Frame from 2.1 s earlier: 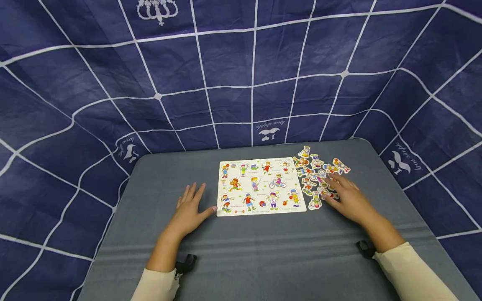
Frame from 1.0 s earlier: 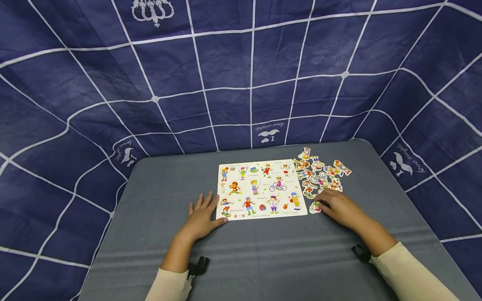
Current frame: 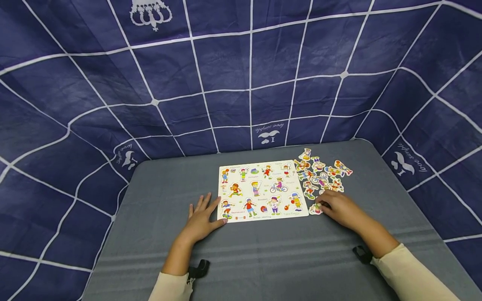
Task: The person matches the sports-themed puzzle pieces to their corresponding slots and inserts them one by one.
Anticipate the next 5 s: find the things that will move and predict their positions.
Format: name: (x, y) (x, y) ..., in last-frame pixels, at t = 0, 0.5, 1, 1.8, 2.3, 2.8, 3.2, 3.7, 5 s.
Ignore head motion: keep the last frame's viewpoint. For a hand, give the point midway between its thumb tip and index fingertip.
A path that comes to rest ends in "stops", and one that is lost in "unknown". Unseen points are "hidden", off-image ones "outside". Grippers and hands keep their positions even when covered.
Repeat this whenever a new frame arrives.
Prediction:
puzzle piece of child in yellow-green top: (316, 209) (313, 206) (307, 201) (294, 194) (283, 190) (272, 186) (264, 185) (258, 183) (243, 176)
right hand: (318, 207) (317, 206) (313, 205) (297, 200) (286, 195) (273, 190) (264, 188) (257, 186) (241, 174)

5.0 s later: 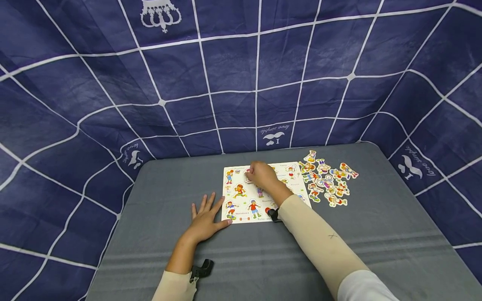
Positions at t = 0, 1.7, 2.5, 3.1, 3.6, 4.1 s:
right hand: (246, 175) (245, 176) (252, 174) (266, 172) (281, 175) (298, 180)

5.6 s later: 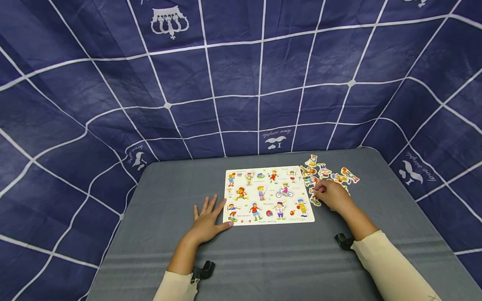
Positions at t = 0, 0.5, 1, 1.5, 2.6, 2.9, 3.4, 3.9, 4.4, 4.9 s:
skateboarder puzzle piece: (315, 196) (315, 196) (316, 196) (314, 195) (298, 194) (291, 196) (279, 200) (265, 205) (252, 209) (241, 213)
right hand: (316, 193) (315, 195) (316, 194) (315, 192) (296, 192) (289, 194) (276, 197) (260, 201) (246, 205) (237, 208)

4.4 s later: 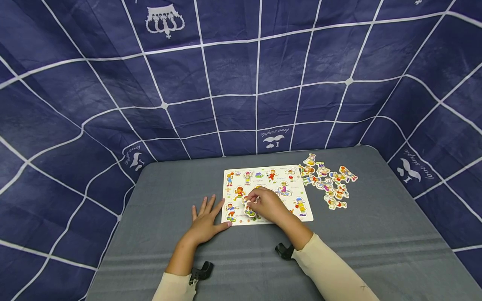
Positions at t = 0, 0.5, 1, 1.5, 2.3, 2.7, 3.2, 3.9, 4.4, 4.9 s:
skateboarder puzzle piece: (250, 209) (240, 213) (232, 214) stops
right hand: (245, 205) (235, 208) (229, 211) (227, 212) (227, 212) (228, 210) (227, 204) (236, 198) (244, 192) (256, 187)

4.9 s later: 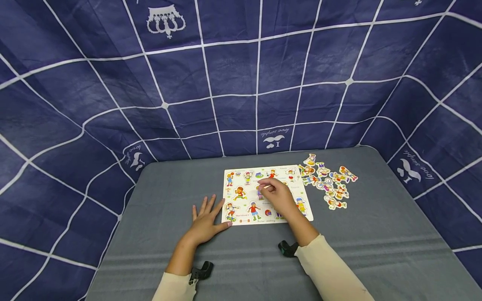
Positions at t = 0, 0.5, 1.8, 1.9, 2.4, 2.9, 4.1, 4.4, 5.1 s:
right hand: (256, 187) (269, 181) (305, 177) (306, 178) stops

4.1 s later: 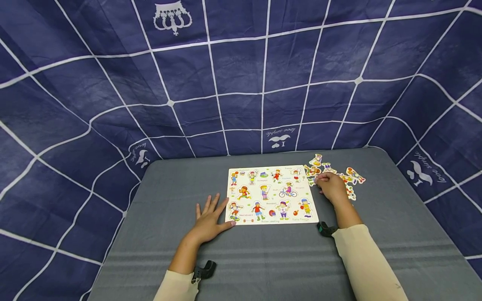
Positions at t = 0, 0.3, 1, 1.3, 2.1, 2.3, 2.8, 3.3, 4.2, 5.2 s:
roller skater puzzle piece: (313, 181) (313, 180) (311, 180) (307, 179) (292, 184) (290, 185) (283, 189) (272, 198) (260, 211) (258, 212)
right hand: (316, 181) (317, 180) (315, 179) (310, 178) (294, 182) (291, 182) (282, 188) (270, 196) (257, 210) (254, 213)

